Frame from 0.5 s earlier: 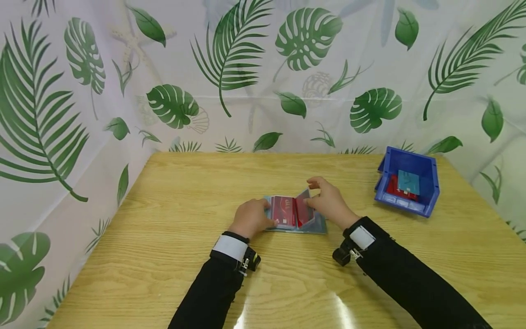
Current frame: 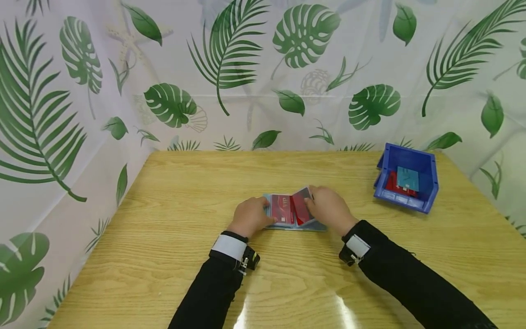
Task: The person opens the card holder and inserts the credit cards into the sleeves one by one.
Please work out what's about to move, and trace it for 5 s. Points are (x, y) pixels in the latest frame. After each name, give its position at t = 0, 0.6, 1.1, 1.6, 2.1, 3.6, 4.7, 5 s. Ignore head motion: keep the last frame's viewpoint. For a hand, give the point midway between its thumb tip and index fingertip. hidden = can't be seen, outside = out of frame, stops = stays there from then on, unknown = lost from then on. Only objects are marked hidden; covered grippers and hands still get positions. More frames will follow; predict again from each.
teal credit card: (408, 178) (408, 178) (408, 178) (408, 178) (404, 170) (391, 182) (351, 160) (330, 192)
right hand: (311, 192) (290, 202) (299, 198) (322, 203) (395, 166) (393, 183) (355, 160) (334, 178)

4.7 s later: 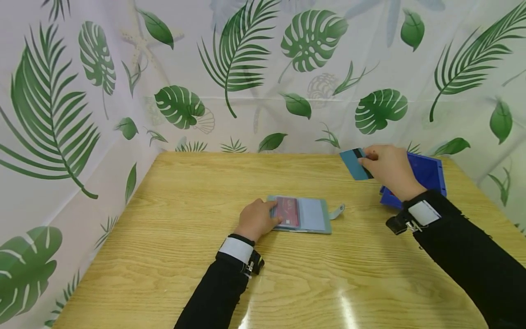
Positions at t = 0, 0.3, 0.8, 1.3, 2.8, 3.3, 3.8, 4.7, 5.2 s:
teal credit card: (357, 164) (336, 194) (313, 215) (310, 211) (292, 210) (290, 211) (286, 211) stops
right hand: (361, 163) (339, 181) (321, 202) (319, 197) (304, 198) (303, 201) (302, 200) (307, 201) (327, 211)

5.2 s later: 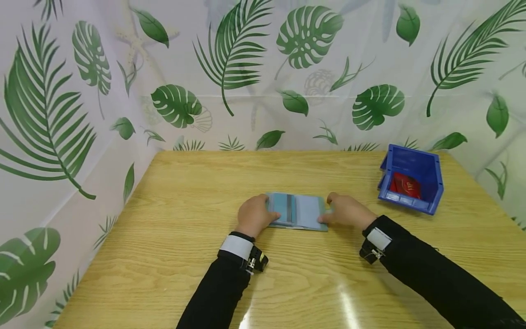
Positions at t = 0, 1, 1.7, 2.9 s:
pale green card holder: (297, 212) (310, 209) stops
left hand: (282, 203) (315, 198) (312, 205) (315, 205)

